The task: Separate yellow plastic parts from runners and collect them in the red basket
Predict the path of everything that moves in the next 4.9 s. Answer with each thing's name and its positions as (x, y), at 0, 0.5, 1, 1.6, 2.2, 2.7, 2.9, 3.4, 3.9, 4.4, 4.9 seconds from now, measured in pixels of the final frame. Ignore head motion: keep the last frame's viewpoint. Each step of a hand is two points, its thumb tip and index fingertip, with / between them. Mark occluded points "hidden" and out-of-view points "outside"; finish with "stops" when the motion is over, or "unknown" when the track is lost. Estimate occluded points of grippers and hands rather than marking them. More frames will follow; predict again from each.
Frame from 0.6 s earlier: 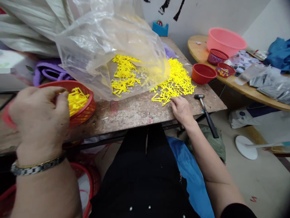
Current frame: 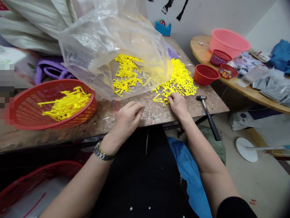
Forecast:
yellow plastic part: hidden hidden (177, 110) (176, 115) (172, 119) (172, 120) stops
left hand: (143, 108)/(145, 109) (160, 103)/(161, 103) (164, 100)/(164, 101) (167, 106)/(167, 107) (173, 119)/(173, 120) (172, 120)/(172, 122) (172, 121)/(172, 122) (172, 122)/(172, 124) (171, 123)/(171, 124) stops
right hand: (170, 97)/(168, 99) (177, 100)/(175, 100) (182, 110)/(181, 110) (181, 113)/(180, 112) (175, 117)/(177, 113) (174, 117)/(172, 113) (175, 118)/(173, 113) (173, 121)/(172, 121) (174, 123)/(172, 121) (176, 123)/(170, 121) (175, 124)/(170, 123)

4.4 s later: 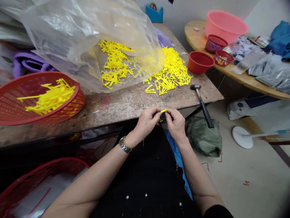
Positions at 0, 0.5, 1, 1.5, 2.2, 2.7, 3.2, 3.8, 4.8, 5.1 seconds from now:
small hammer with black handle: (202, 104) (202, 104) (202, 104) (202, 104) (201, 103) (203, 103) (182, 109) (175, 111) (177, 105) (176, 111)
yellow plastic part: (163, 112) (163, 112) (163, 114) (168, 110) (155, 100) stops
left hand: (162, 113)/(163, 115) (161, 113)/(162, 116) (161, 115)/(162, 119) (164, 115)/(164, 118) (150, 101)/(151, 104) stops
right hand: (168, 113)/(162, 111) (167, 114)/(162, 113) (167, 116)/(162, 116) (170, 113)/(169, 107) (196, 105)/(198, 100) (202, 109)/(203, 102) (185, 120)/(182, 111) (179, 120)/(174, 110) (180, 116)/(175, 105) (179, 118)/(174, 110)

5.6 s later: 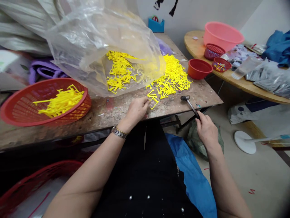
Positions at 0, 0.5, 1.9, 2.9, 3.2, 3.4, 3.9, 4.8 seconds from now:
yellow plastic part: (155, 102) (148, 100) hidden hidden hidden hidden hidden hidden
yellow plastic part: hidden hidden hidden (151, 103) (148, 99) (147, 101) (142, 99) (143, 101)
left hand: (149, 102)/(150, 106) (140, 101)/(142, 104) (124, 83)/(126, 85) (148, 105)/(148, 106) (149, 103)/(150, 108) (149, 103)/(149, 110) (146, 100)/(144, 105) (146, 102)/(144, 102)
right hand: (197, 119)/(197, 112) (194, 114)/(194, 107) (156, 125)/(150, 122) (157, 105)/(153, 106) (151, 107)/(147, 109) (149, 110)/(145, 112) (164, 100)/(160, 101) (163, 100)/(162, 102)

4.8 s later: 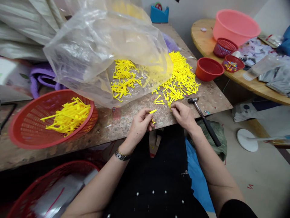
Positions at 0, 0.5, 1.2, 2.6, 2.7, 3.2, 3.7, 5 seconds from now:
yellow plastic part: (153, 113) (160, 114) (161, 116) (163, 120) (164, 120) (165, 121) (166, 122) (172, 133)
left hand: (156, 114)/(153, 113) (164, 116)/(161, 115) (163, 117)/(160, 117) (165, 122)/(164, 122) (165, 122)/(165, 122) (166, 123)/(166, 124) (164, 124)/(165, 126) (169, 138)/(171, 138)
right hand: (172, 109)/(171, 111) (163, 119)/(162, 121) (165, 119)/(164, 120) (169, 122)/(165, 122) (169, 123)/(165, 121) (170, 124)/(165, 123) (170, 126)/(165, 127) (177, 138)/(171, 129)

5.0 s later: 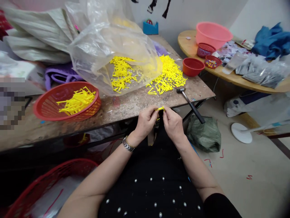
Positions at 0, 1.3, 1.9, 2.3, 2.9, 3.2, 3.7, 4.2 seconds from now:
small hammer with black handle: (190, 104) (190, 104) (190, 104) (190, 104) (190, 104) (190, 103) (191, 106) (173, 105)
yellow plastic part: (160, 109) (175, 117) (175, 121) (172, 118) (164, 112) (154, 101) (150, 99) (151, 100)
left hand: (158, 112)/(160, 112) (174, 118)/(174, 122) (174, 121)/(174, 127) (171, 120)/(172, 119) (160, 114)/(160, 118) (149, 103)/(149, 106) (146, 99)/(145, 102) (147, 100)/(147, 102)
right hand: (164, 112)/(160, 107) (180, 121)/(175, 115) (178, 124)/(173, 117) (176, 121)/(173, 118) (173, 115)/(171, 113) (191, 107)/(191, 104) (187, 108)/(188, 108) (176, 112)/(173, 103)

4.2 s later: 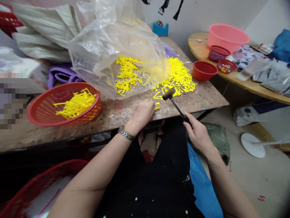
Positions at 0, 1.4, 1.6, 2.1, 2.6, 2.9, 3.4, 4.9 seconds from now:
small hammer with black handle: (181, 113) (181, 111) (173, 116) (178, 117) (178, 115) (180, 113) (180, 108) (182, 108)
yellow plastic part: (157, 106) (157, 106) (157, 107) (154, 105) (142, 103) (104, 88) hidden hidden
left hand: (152, 106)/(152, 108) (152, 107)/(152, 109) (153, 107)/(153, 109) (148, 104)/(150, 106) (135, 104)/(137, 105) (96, 92)/(98, 91) (73, 89)/(70, 81) (153, 107)/(155, 110)
right hand: (185, 122)/(182, 112) (183, 122)/(182, 109) (180, 124)/(178, 111) (184, 123)/(180, 117) (182, 121)/(179, 117) (184, 117)/(181, 113) (180, 107)/(177, 105) (159, 107)/(160, 107)

